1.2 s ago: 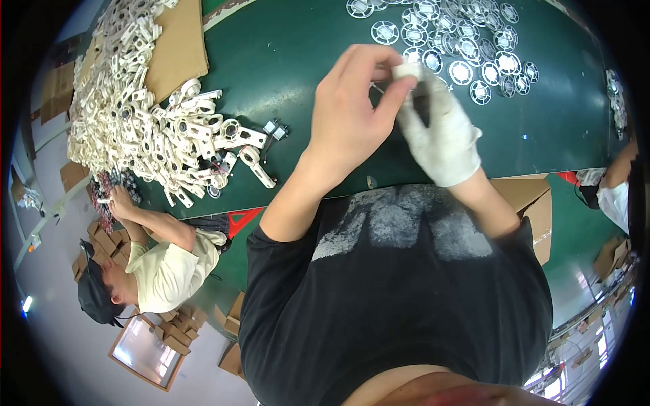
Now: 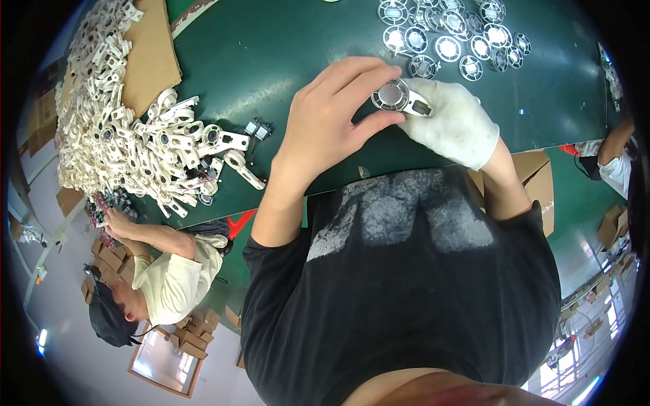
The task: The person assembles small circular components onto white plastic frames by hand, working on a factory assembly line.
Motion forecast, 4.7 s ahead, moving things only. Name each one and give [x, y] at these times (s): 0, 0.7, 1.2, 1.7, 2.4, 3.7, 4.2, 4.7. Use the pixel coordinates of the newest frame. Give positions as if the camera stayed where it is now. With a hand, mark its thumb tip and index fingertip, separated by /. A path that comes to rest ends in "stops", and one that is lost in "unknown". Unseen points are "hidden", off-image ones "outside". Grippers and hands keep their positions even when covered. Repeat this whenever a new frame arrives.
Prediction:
white plastic fan frame: [408, 100] [409, 115] [416, 119] [400, 113] [301, 25] hidden hidden hidden
round chrome grille: [390, 94] [391, 110] [391, 116] [391, 123] [275, 20] hidden hidden hidden
white plastic fan frame: hidden hidden hidden hidden hidden [488, 89] [431, 93] [398, 88]
round chrome grille: [422, 67] [422, 67] [422, 67] [422, 67] [422, 67] [423, 66] [391, 70] [376, 79]
left hand: [398, 116]/[399, 73] [396, 134]/[402, 83] [398, 140]/[418, 96] [405, 130]/[412, 94] [260, 17]/[267, 16] [420, 94]/[429, 67] [397, 74]/[397, 60] [376, 85]/[377, 53]
right hand: [404, 114]/[397, 99] [399, 133]/[387, 123] [392, 139]/[411, 145] [385, 131]/[385, 108] [384, 124]/[378, 97] [466, 91]/[461, 85] [431, 93]/[431, 78] [388, 84]/[392, 72]

